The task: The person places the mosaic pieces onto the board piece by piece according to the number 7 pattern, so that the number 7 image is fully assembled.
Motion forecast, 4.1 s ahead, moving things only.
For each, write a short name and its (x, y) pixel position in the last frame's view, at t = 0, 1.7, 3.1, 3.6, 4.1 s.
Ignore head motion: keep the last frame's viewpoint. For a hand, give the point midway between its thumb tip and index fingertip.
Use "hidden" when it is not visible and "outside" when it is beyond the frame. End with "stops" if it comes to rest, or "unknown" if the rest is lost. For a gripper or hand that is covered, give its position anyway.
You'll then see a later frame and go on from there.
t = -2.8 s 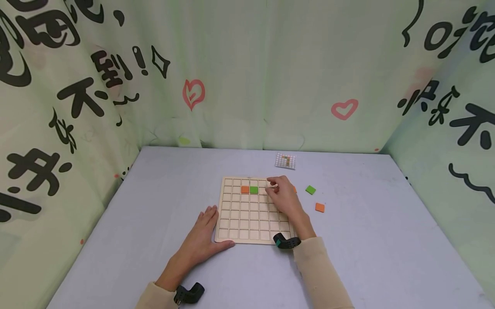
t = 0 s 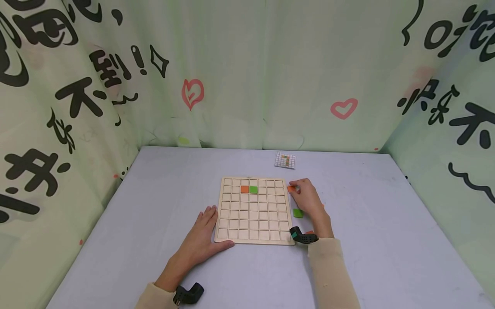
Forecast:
orange square mosaic tile: (292, 189) (293, 189) (288, 184) (282, 185) (277, 185)
right hand: (296, 187) (299, 186) (296, 183) (290, 183) (285, 183)

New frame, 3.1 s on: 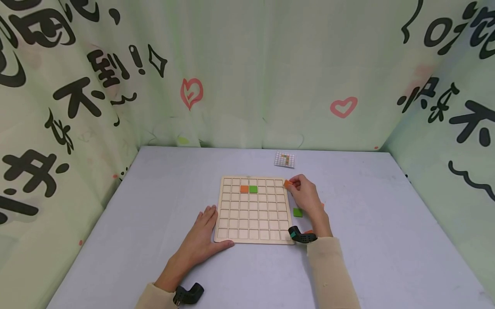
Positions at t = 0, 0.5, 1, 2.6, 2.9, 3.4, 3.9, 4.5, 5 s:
orange square mosaic tile: (288, 184) (282, 184) (277, 184) (263, 189) stops
right hand: (295, 182) (290, 182) (285, 183) (271, 187) stops

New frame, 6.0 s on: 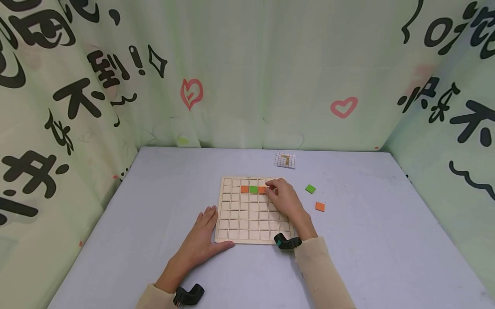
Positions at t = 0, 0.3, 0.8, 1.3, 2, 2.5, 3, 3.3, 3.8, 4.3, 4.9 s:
right hand: (271, 186) (271, 186) (274, 184) (276, 183) (284, 180) (292, 177) (300, 177) (302, 177) (306, 178) (309, 179) (312, 183)

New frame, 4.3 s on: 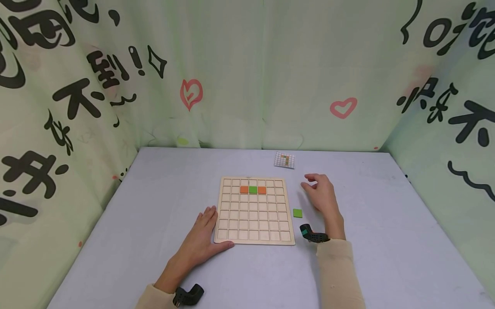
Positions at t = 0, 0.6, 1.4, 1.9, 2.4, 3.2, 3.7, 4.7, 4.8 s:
green square mosaic tile: (310, 189) (310, 189) (310, 188) (310, 189) (309, 188) (308, 186) (306, 185) (298, 183) (296, 183)

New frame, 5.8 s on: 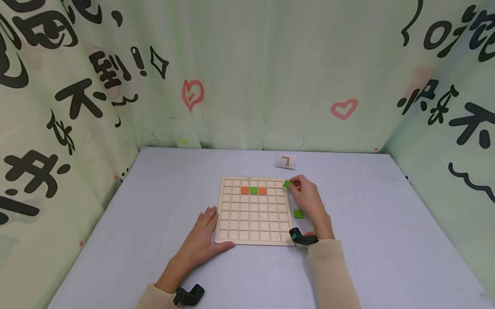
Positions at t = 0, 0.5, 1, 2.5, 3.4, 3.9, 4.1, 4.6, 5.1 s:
green square mosaic tile: (287, 184) (283, 184) (279, 186) (265, 195) (263, 198) stops
right hand: (295, 182) (292, 183) (287, 185) (271, 193) (269, 195) stops

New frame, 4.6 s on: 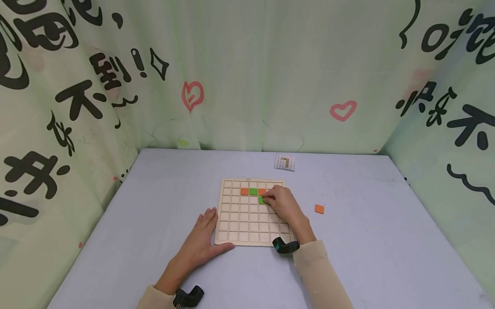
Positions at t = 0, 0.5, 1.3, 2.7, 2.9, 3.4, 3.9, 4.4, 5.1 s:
right hand: (268, 197) (268, 198) (268, 196) (277, 191) (278, 192) (287, 195) (299, 195) (310, 197) (319, 204)

